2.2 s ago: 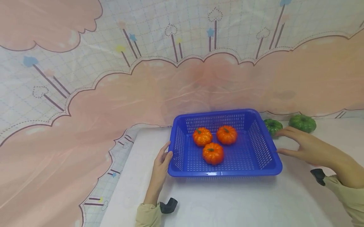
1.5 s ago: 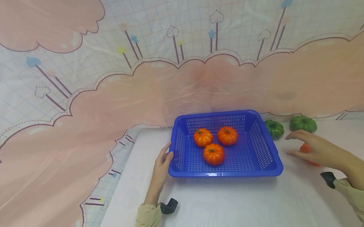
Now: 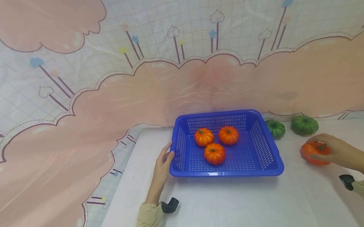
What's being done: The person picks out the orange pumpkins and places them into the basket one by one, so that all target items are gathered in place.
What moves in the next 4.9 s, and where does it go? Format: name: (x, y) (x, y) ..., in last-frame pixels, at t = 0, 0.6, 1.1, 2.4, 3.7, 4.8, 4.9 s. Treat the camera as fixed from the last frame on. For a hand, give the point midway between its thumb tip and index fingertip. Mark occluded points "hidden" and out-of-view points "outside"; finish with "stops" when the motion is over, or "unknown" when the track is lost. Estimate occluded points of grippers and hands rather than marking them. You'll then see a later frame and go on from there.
large orange pumpkin: (316, 153) (315, 153) (315, 153) (299, 147) (290, 140) (285, 137) (284, 137)
right hand: (308, 150) (306, 152) (305, 150) (287, 146) (278, 141) (274, 139) (273, 139)

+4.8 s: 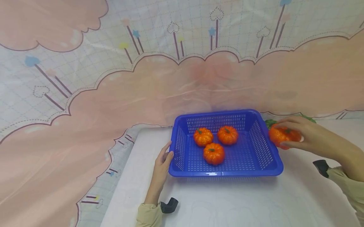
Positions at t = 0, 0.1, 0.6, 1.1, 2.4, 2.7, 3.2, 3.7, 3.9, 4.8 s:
large orange pumpkin: (285, 136) (284, 136) (278, 135) (270, 135) (248, 138) (244, 140) (240, 143) (236, 145) (235, 146) (234, 149)
right hand: (274, 138) (273, 138) (267, 137) (259, 137) (237, 139) (233, 141) (229, 143) (226, 145) (225, 146) (223, 149)

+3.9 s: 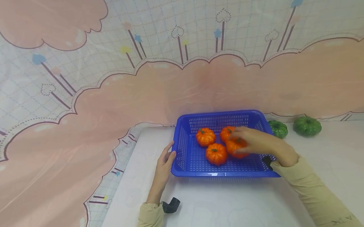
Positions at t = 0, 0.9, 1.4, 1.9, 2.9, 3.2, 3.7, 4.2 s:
large orange pumpkin: (238, 147) (236, 150) (236, 151) (239, 154) stops

